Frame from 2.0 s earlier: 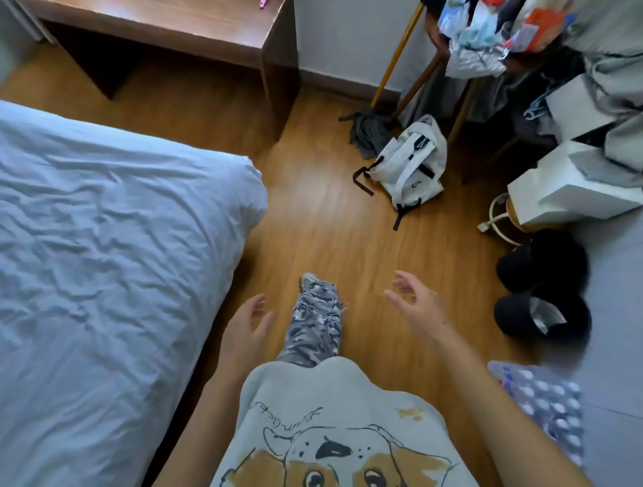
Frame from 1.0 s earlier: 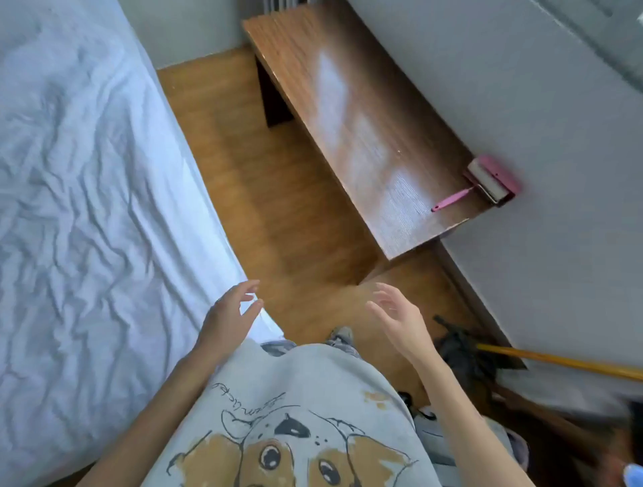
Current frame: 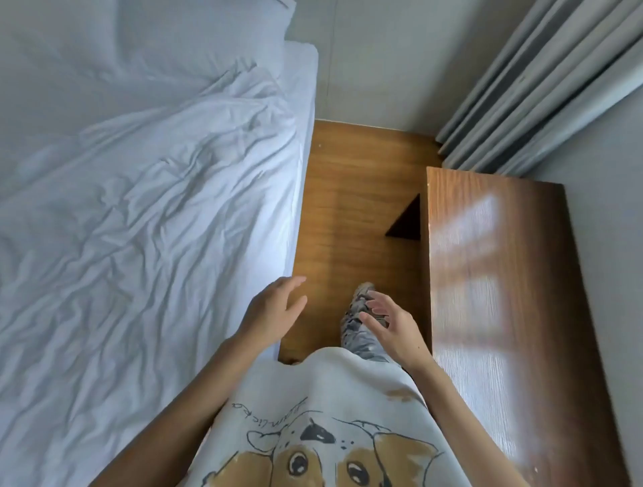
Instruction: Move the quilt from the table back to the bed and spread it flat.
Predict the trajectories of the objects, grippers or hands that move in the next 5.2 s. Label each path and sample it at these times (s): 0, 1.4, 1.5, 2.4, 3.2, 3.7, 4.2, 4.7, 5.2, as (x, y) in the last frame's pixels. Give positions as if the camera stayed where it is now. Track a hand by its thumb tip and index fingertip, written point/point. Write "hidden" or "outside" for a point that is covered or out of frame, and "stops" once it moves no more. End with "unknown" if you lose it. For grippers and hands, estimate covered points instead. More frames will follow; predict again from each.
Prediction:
white quilt: (131, 281) (131, 281) (131, 281) (123, 164) (158, 287) (177, 276) (177, 292) (193, 273) (209, 244)
left hand: (302, 293)/(303, 273) (245, 99)/(240, 100) (247, 97)/(243, 99) (212, 117)/(189, 131) (241, 313)/(241, 316) (188, 280)/(189, 283) (231, 341)/(230, 345) (206, 307)/(205, 322) (261, 221)/(245, 227)
right hand: (359, 313)/(366, 292) (269, 79)/(273, 77) (264, 75)/(273, 73) (231, 154)/(228, 158) (281, 270)/(279, 278) (222, 263)/(217, 256) (271, 326)/(268, 324) (258, 226)/(247, 220) (283, 186)/(266, 186)

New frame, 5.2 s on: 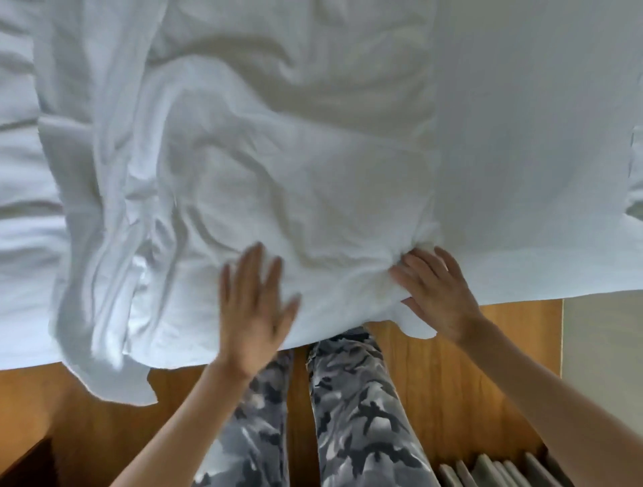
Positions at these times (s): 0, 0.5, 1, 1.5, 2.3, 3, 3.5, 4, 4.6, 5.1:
white quilt: (221, 181) (229, 183) (234, 195) (219, 187) (167, 54) (203, 2) outside outside outside outside
left hand: (298, 292)/(276, 256) (338, 318)/(333, 319) (250, 267)/(240, 249) (96, 231)/(89, 254) (101, 55)/(83, 85) outside outside outside outside outside
right hand: (405, 297)/(397, 265) (481, 319)/(468, 310) (460, 268)/(467, 249) (263, 264)/(256, 234) (273, 112)/(268, 78) outside outside outside outside outside

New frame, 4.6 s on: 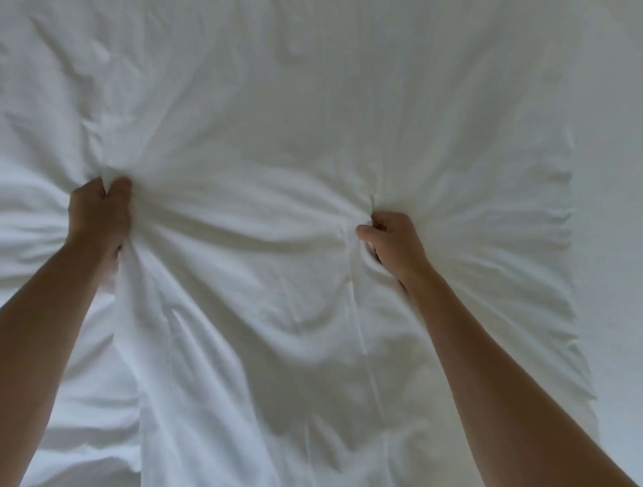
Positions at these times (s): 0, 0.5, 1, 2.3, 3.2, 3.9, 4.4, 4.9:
white quilt: (271, 221) (262, 268) (257, 403) outside outside outside outside outside
left hand: (126, 175)/(136, 192) (132, 201)/(140, 207) (178, 437)/(184, 439) outside outside outside outside outside
right hand: (359, 233)/(376, 242) (335, 226)/(352, 239) (312, 419)/(334, 364) outside outside outside outside outside

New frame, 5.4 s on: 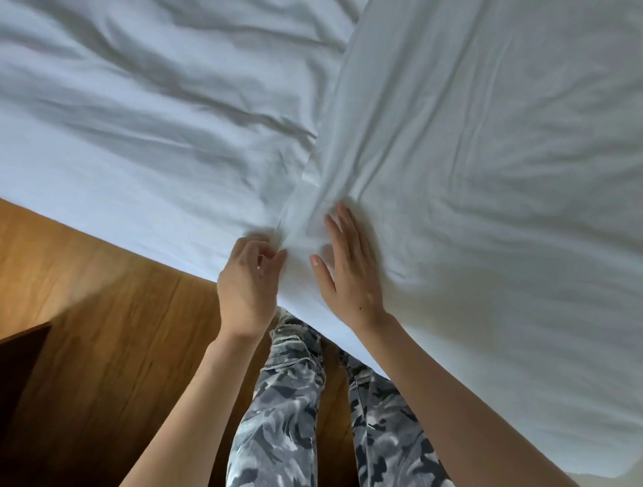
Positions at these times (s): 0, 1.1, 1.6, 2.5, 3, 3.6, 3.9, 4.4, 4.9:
white quilt: (352, 151) (455, 181) (506, 193) (561, 257) (589, 295) (583, 322) (604, 347) (640, 368) (578, 305)
left hand: (279, 248)/(272, 255) (618, 218)/(634, 180) (600, 397)/(624, 372) (611, 425)/(619, 400) (638, 470)/outside (607, 430)/(603, 428) (628, 443)/(612, 436) outside/(637, 454) (629, 413)/(636, 389)
right hand: (316, 246)/(331, 211) (587, 302)/(606, 284) outside (594, 449)/(598, 439) (608, 460)/(588, 450) (545, 447)/(588, 435) (596, 460)/(581, 448) (638, 486)/(599, 485) outside

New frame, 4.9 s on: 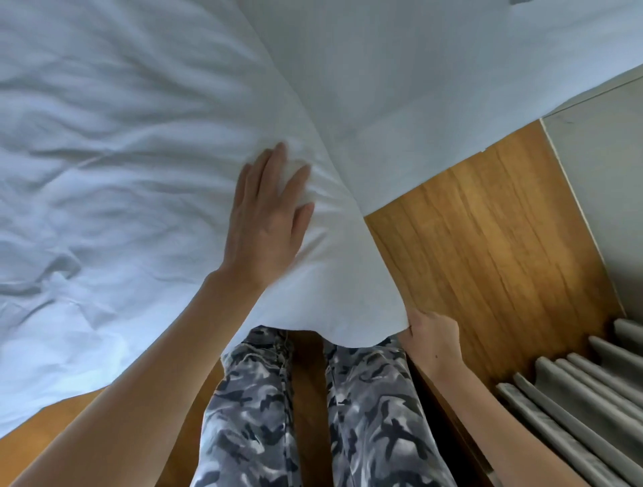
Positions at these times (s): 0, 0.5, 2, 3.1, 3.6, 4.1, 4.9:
white quilt: (151, 181) (166, 203) (137, 226) (34, 213) (44, 206) outside (34, 234)
left hand: (304, 198)/(299, 168) (271, 257)/(266, 230) (61, 379)/(62, 396) outside outside outside outside
right hand: (407, 324)/(408, 329) (377, 316)/(372, 328) (189, 308)/(173, 291) (12, 429)/(6, 408) outside outside outside

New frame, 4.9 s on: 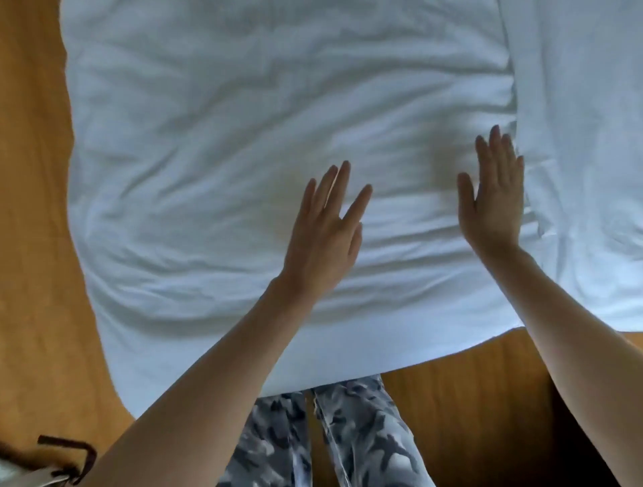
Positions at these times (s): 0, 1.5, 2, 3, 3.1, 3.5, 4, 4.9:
white quilt: (352, 171) (356, 182) (352, 188) (467, 29) stops
left hand: (351, 221)/(359, 185) (418, 353)/(433, 333) (190, 304)/(163, 278) outside outside unknown
right hand: (467, 170)/(484, 140) (466, 341)/(481, 329) (257, 331)/(251, 296) outside unknown

